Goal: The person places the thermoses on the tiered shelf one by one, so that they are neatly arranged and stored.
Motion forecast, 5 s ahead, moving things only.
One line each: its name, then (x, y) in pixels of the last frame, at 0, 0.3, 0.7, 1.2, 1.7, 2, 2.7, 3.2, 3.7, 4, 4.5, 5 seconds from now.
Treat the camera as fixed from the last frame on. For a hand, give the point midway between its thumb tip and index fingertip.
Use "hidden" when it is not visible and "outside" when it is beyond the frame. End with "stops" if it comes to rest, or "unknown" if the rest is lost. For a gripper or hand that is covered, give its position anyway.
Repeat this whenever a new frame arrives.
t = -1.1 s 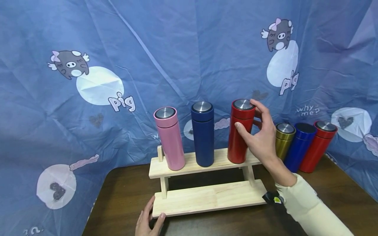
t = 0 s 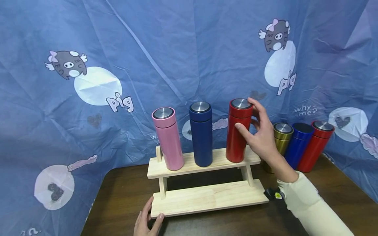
right hand: (238, 113) (239, 112) (239, 112) (241, 112) (253, 115) (265, 119) (297, 120) (319, 121) (320, 125) (320, 127) (316, 127) (314, 129)

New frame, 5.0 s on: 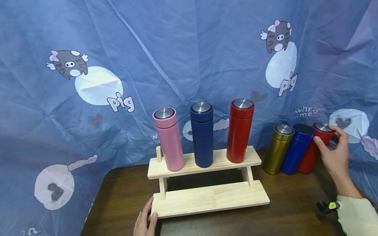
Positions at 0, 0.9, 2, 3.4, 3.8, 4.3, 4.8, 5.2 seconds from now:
red thermos with silver lid: (314, 149) (317, 151) (320, 158) (267, 171) (249, 173) (224, 176) (206, 178) (192, 179)
right hand: (315, 130) (319, 133) (323, 140) (272, 150) (251, 153) (223, 156) (205, 159) (190, 161)

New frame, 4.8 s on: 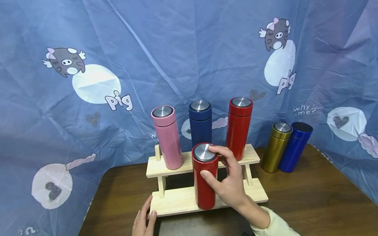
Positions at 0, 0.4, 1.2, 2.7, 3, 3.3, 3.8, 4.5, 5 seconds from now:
red thermos with silver lid: (205, 176) (191, 177) (175, 178) (170, 182) stops
right hand: (203, 157) (189, 159) (173, 157) (166, 164) (166, 164) (171, 165) (182, 170) (208, 170) (230, 163)

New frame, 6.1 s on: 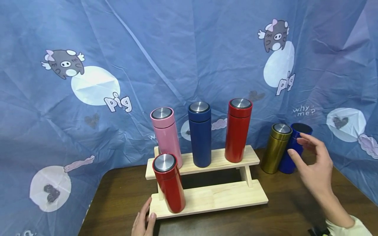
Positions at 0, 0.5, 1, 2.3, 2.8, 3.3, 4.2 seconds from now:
glossy blue thermos with black lid: (293, 148) (293, 148) (293, 148) (294, 148) (296, 149) (299, 152) (295, 157)
right hand: (289, 141) (299, 137) (299, 132) (294, 133) (298, 135) (305, 138) (302, 144)

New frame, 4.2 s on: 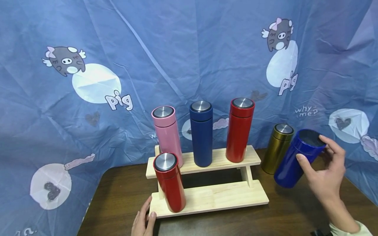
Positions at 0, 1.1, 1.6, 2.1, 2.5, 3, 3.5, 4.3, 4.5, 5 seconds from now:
glossy blue thermos with black lid: (298, 159) (259, 174) (239, 175) (222, 176) (213, 177) (210, 177) stops
right hand: (304, 145) (262, 156) (240, 158) (222, 161) (213, 162) (209, 163) (208, 161) (209, 162) (211, 162) (229, 158)

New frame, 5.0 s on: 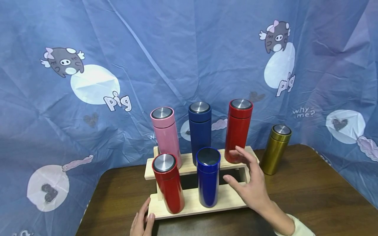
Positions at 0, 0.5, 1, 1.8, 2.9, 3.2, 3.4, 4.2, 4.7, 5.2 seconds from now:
gold thermos with silver lid: (275, 150) (275, 150) (275, 150) (275, 150) (274, 150) (273, 149) (274, 151) (280, 155) (276, 161) (262, 168)
right hand: (227, 159) (250, 148) (267, 140) (277, 136) (274, 136) (274, 136) (275, 137) (284, 142) (282, 147) (268, 152)

